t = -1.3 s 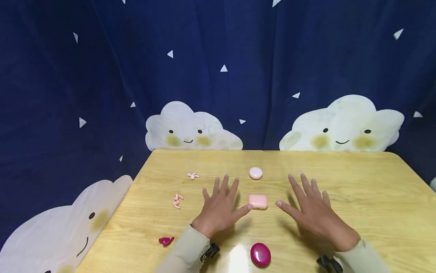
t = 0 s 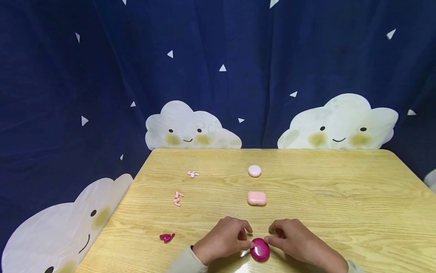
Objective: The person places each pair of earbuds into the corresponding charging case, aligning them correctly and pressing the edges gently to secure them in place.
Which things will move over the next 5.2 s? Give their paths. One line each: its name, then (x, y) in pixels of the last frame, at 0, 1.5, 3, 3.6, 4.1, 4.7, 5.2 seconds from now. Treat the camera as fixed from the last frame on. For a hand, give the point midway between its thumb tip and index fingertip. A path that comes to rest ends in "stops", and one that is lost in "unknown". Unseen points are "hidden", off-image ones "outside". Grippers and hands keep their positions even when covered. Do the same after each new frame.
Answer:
magenta round charging case: (260, 249) (258, 243) (259, 219) stops
left hand: (254, 240) (259, 240) (256, 214) (256, 217) (256, 218) (257, 216) (257, 214)
right hand: (268, 238) (262, 240) (267, 217) (267, 219) (266, 218) (266, 216) (267, 214)

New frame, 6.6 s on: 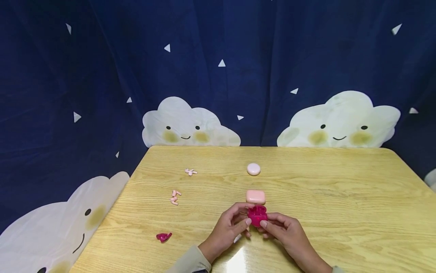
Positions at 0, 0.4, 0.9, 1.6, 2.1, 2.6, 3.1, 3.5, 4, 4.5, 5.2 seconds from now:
magenta earbud: (166, 238) (166, 238) (166, 238) (167, 238) (168, 237) (168, 237) (172, 232) (177, 226) (189, 216) (202, 207) (228, 201)
left hand: (255, 213) (253, 214) (234, 218) (190, 218) (167, 238) (165, 238) (171, 236) (177, 229) (191, 218) (204, 209) (231, 202)

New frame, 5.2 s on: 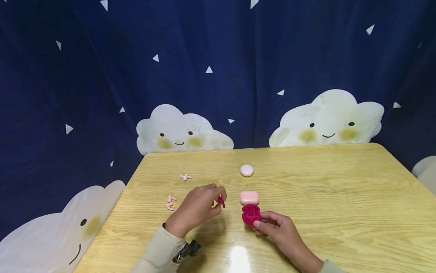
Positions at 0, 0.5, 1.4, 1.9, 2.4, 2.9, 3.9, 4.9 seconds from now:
magenta earbud: (221, 202) (230, 202) (241, 203) (247, 208) (249, 210) (251, 211) (254, 214) (256, 214)
left hand: (223, 203) (234, 203) (245, 204) (252, 210) (254, 213) (255, 212) (256, 215) (254, 209)

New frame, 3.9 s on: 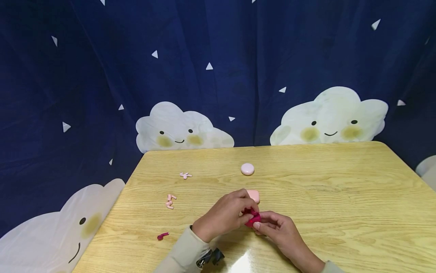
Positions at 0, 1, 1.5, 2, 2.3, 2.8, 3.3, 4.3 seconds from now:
left hand: (257, 215) (255, 209) (248, 204) (221, 204) (205, 205) (184, 214) (171, 225) (168, 235)

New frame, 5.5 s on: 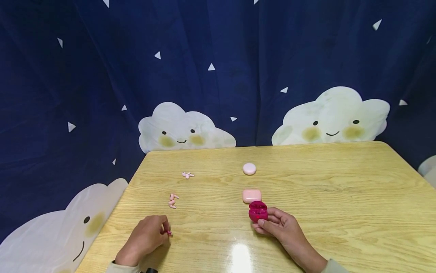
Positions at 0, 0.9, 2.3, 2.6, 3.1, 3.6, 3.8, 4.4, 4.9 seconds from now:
magenta earbud: (168, 232) (182, 212) (232, 201) (241, 198) (246, 202) (252, 206) (252, 207) stops
left hand: (170, 234) (185, 214) (236, 199) (245, 196) (249, 203) (254, 206) (254, 207) stops

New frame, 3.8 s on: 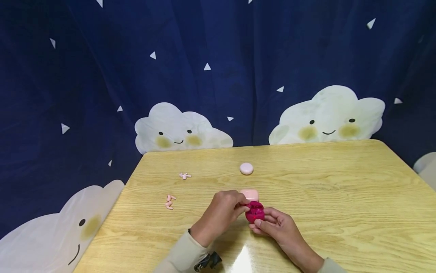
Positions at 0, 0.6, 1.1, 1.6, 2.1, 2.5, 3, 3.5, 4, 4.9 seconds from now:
left hand: (251, 207) (252, 207) (252, 210) (251, 210) (252, 210) (252, 211) (252, 213) (249, 219) (251, 219) (248, 211)

